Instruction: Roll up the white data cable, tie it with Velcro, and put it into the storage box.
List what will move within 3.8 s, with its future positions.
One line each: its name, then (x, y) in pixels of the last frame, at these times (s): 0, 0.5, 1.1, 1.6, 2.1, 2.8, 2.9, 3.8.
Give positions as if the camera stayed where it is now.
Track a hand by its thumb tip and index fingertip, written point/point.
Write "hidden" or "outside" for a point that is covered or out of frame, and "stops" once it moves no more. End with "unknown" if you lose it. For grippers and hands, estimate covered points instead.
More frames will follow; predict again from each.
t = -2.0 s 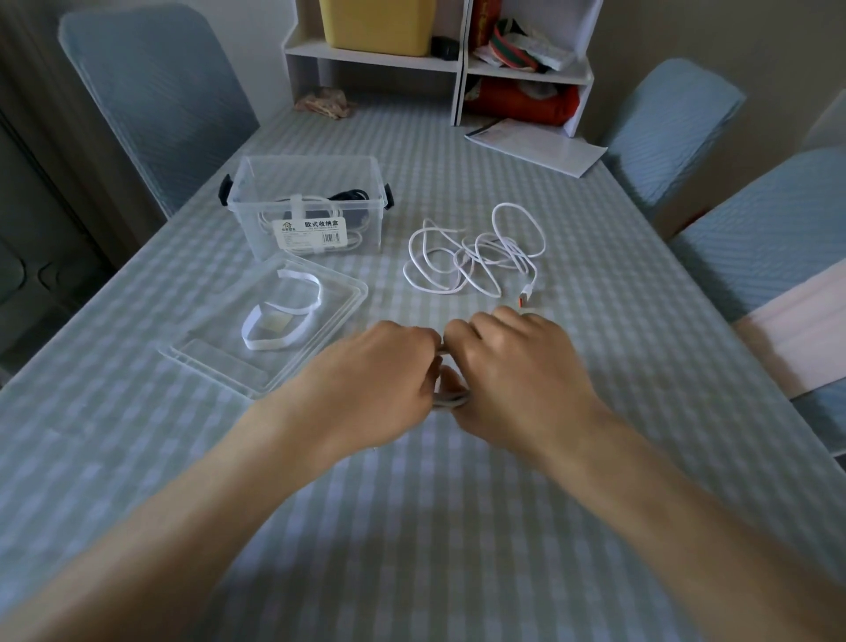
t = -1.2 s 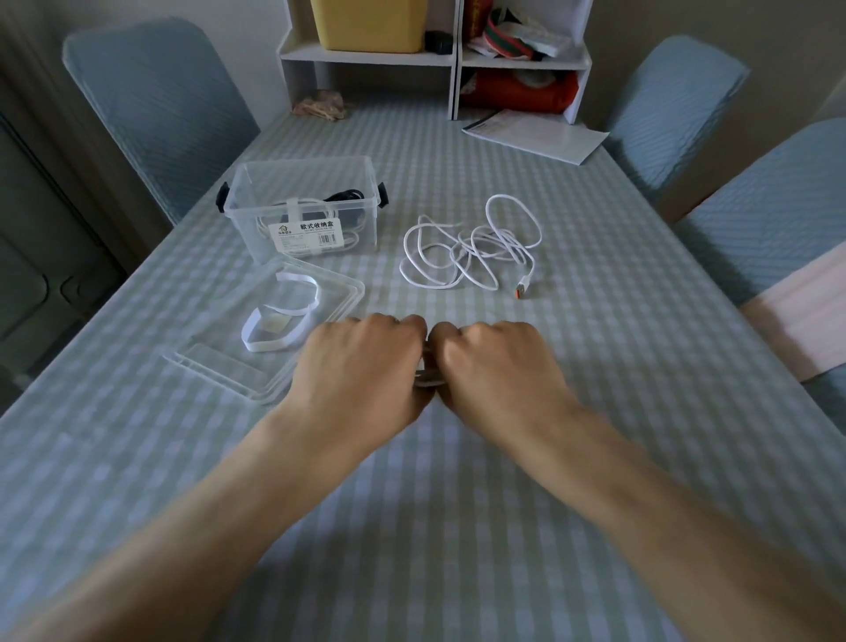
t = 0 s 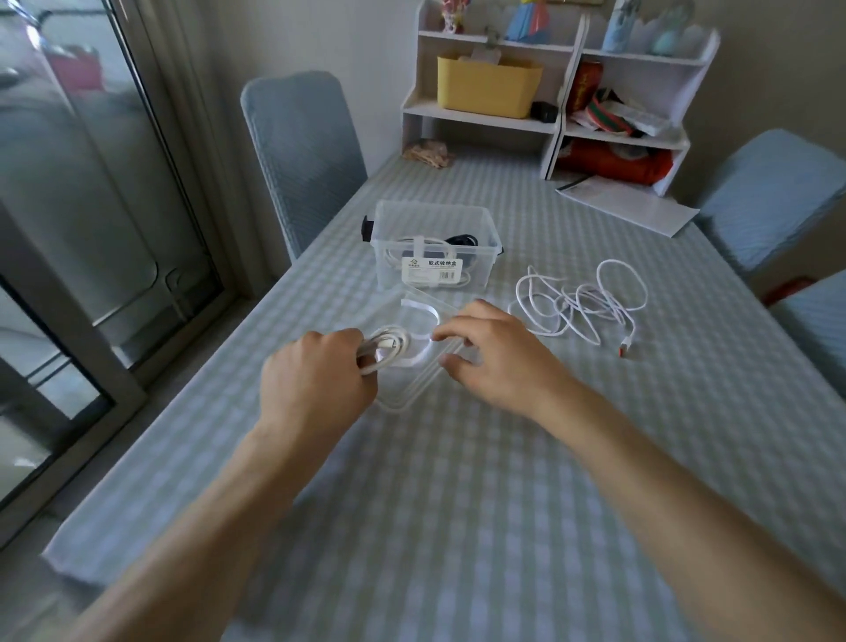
coiled white data cable: (378, 349) (372, 345) (520, 406) (551, 407) (535, 416) (519, 387) (523, 394) (584, 417)
white Velcro strap: (412, 361) (404, 350) (563, 400) (607, 450) (591, 450) (580, 437) (579, 436) (586, 436)
left hand: (359, 354)/(347, 368) (357, 356)/(347, 362) (512, 419)/(503, 422) (548, 421)/(543, 413) (538, 408)/(575, 390) (512, 395)/(493, 399) (516, 403)/(491, 402) (540, 396)/(545, 400)
right hand: (439, 354)/(427, 333) (410, 357)/(410, 355) (571, 422)/(565, 419) (589, 475)/(578, 477) (579, 469)/(573, 448) (566, 460)/(545, 397) (563, 466)/(549, 385) (579, 438)/(588, 408)

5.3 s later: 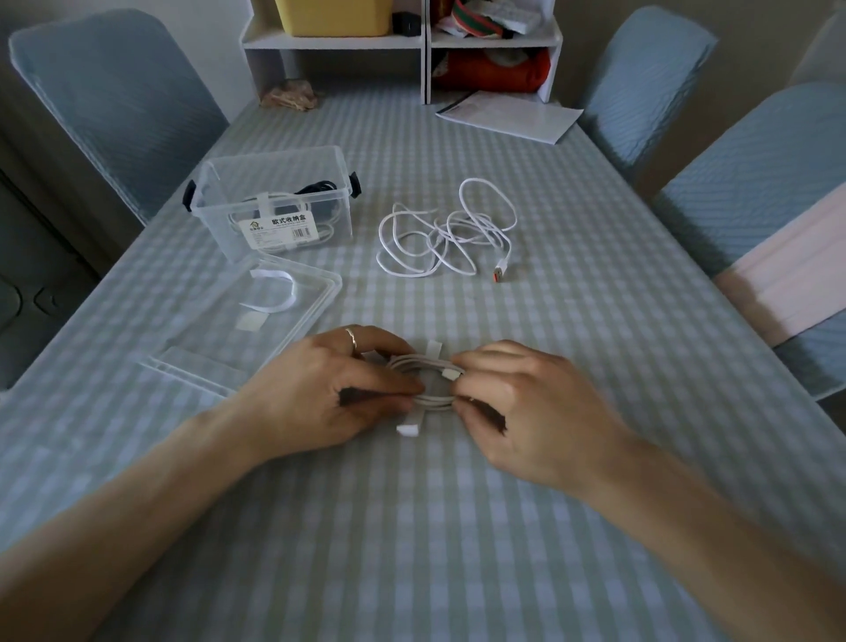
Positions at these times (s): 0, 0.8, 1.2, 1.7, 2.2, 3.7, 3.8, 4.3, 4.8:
coiled white data cable: (426, 381) (414, 402) (413, 405) (427, 389) (422, 379) (427, 381) (428, 382) (428, 398) (424, 399)
white Velcro strap: (422, 392) (422, 392) (422, 392) (422, 392) (421, 379) (425, 374) (424, 375) (424, 395) (422, 396)
left hand: (412, 403)/(422, 388) (412, 444)/(427, 364) (419, 441)/(430, 360) (417, 409)/(424, 386) (415, 400)/(428, 387) (420, 399)/(428, 389) (419, 399)/(428, 390) (419, 398)/(431, 388) (416, 402)/(427, 396)
right hand: (459, 393)/(463, 407) (438, 417)/(442, 425) (437, 421)/(445, 432) (449, 402)/(459, 416) (423, 442)/(423, 413) (415, 337)/(422, 337) (416, 338)/(423, 339) (422, 379)/(421, 378) (425, 378)/(426, 378)

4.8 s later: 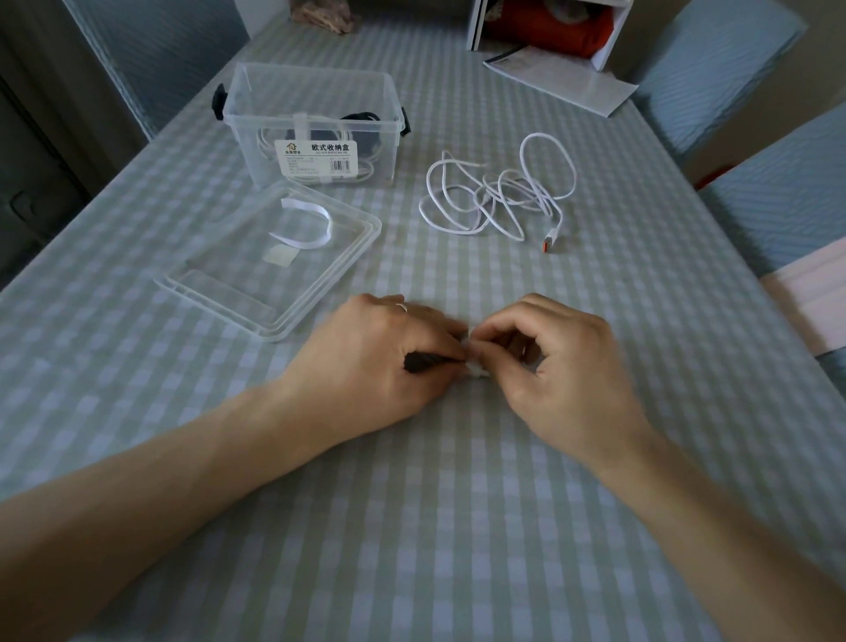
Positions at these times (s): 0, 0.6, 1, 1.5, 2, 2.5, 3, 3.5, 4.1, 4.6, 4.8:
coiled white data cable: (473, 364) (485, 359) (486, 359) (488, 357) (480, 362) (478, 355) (472, 350) (473, 355) (473, 353) (482, 351) (472, 333)
white Velcro strap: (473, 360) (481, 350) (489, 351) (499, 348) (487, 353) (482, 351) (476, 354) (479, 360) (492, 358) (489, 351) (487, 333)
left hand: (465, 365)/(476, 361) (462, 368)/(464, 367) (471, 366)/(483, 355) (474, 371)/(491, 363) (471, 374)/(494, 357) (472, 372)/(493, 352) (476, 370)/(483, 357) (456, 359)/(466, 344) (460, 330)/(462, 329) (466, 328)/(463, 327) (453, 314)/(450, 312)
right hand: (474, 341)/(478, 342) (475, 311)/(482, 312) (478, 319)/(487, 319) (480, 321)/(489, 320) (479, 329)/(488, 328) (480, 338)/(483, 341) (477, 367)/(475, 366) (481, 362)/(489, 385) (475, 365)/(484, 377) (457, 377)/(469, 341) (506, 303)/(519, 307)

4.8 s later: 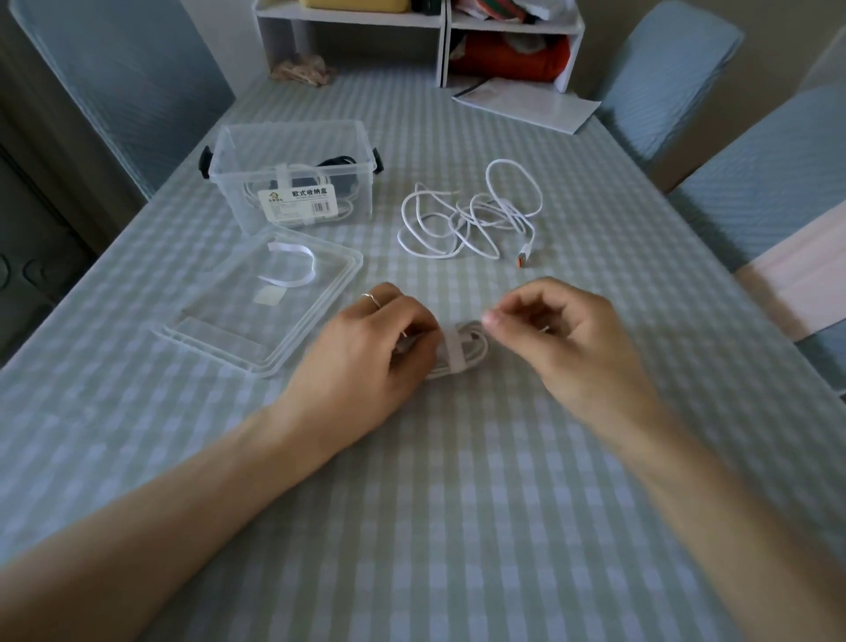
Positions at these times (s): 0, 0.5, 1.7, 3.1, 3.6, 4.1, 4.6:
coiled white data cable: (451, 349) (439, 350) (471, 358) (479, 344) (475, 342) (457, 318) (414, 282)
white Velcro strap: (453, 348) (459, 338) (463, 333) (463, 344) (461, 341) (446, 317) (414, 277)
left hand: (431, 333)/(428, 332) (429, 311)/(436, 312) (456, 352)/(449, 334) (431, 326)/(446, 329) (431, 324)/(446, 323) (411, 305)/(429, 305) (352, 294)/(381, 280)
right hand: (478, 319)/(492, 320) (438, 355)/(459, 363) (449, 346)/(462, 361) (461, 347)/(455, 353) (463, 340)/(455, 346) (474, 331)/(459, 323) (441, 261)/(430, 266)

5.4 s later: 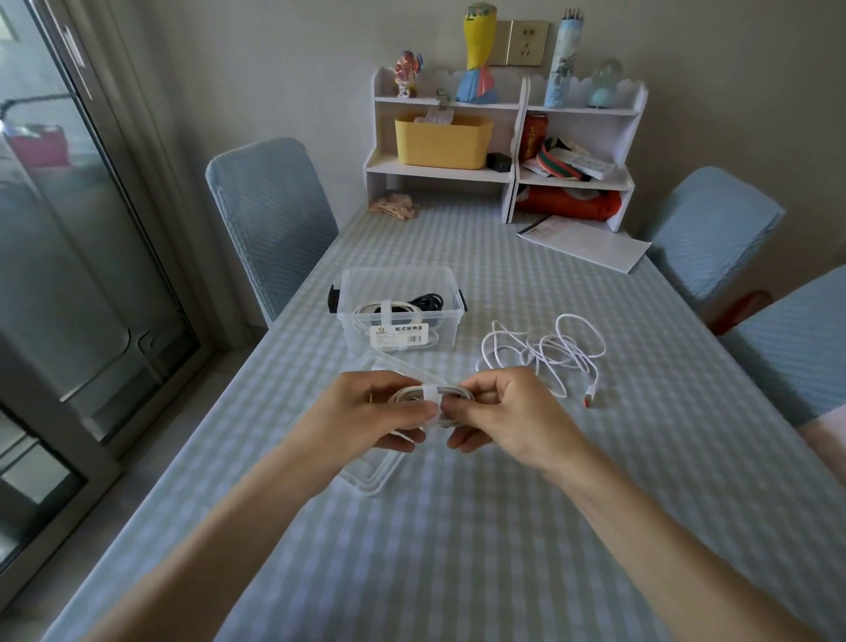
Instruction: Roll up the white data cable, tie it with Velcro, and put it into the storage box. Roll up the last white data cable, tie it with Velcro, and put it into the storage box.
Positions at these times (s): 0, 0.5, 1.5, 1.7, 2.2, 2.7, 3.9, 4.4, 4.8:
coiled white data cable: (431, 402) (392, 294) (390, 311) stops
white Velcro strap: (431, 400) (387, 288) hidden hidden hidden hidden hidden hidden hidden
white cable with orange USB plug: (542, 353) (542, 353) (542, 353) (542, 353) (560, 358) (570, 384) (577, 432) (598, 514) outside
left hand: (434, 407)/(437, 397) (390, 293)/(392, 292) (513, 371)/(522, 373) (532, 393)/(532, 377) (518, 399)/(521, 388) (545, 436)/(553, 443) (549, 445)/(524, 440) (570, 443)/(538, 487) (604, 597)/outside
right hand: (443, 403)/(441, 403) (447, 321)/(446, 325) (597, 398)/(596, 396) (605, 413)/(605, 413) (605, 418)/(589, 408) (565, 455)/(576, 456) (585, 462)/(631, 492) (641, 492)/(663, 525) outside

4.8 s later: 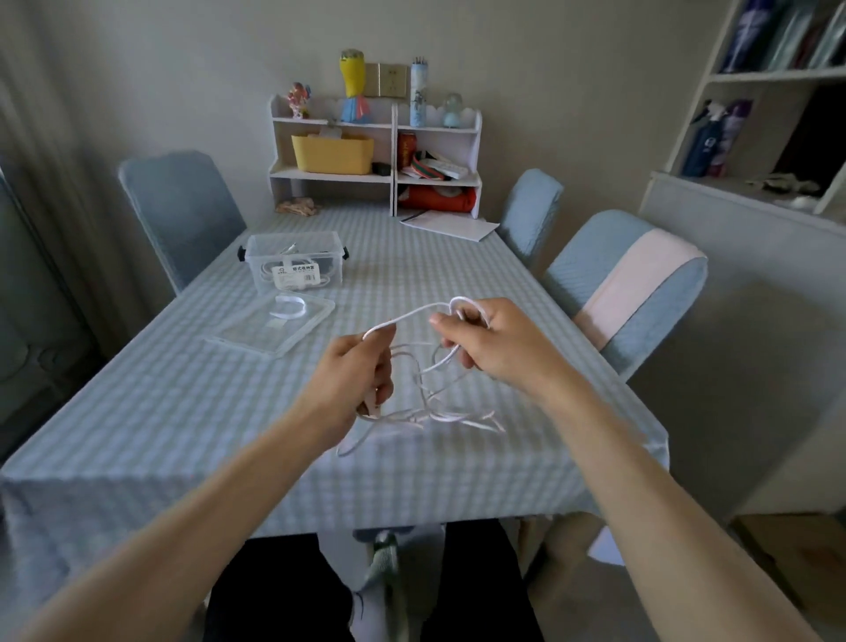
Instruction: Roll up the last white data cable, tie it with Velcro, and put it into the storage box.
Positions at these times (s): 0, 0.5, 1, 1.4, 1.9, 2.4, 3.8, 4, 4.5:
white cable with orange USB plug: (423, 375) (414, 536) (398, 438) (387, 407) (379, 440) (378, 442) (394, 414) (395, 411) (423, 385)
left hand: (391, 325)/(372, 361) (376, 393)/(378, 451) (322, 337)/(322, 353) (353, 297)/(356, 317) (336, 293)/(339, 307) (343, 305)/(349, 321) (364, 348)/(361, 352) (359, 333)/(354, 335) (361, 336)/(354, 338)
right hand: (432, 312)/(465, 347) (445, 409)/(439, 427) (429, 369)/(426, 388) (374, 363)/(379, 351) (375, 404)/(370, 397) (374, 406)/(373, 408) (379, 447)/(393, 382) (388, 408)/(392, 374) (468, 348)/(459, 350)

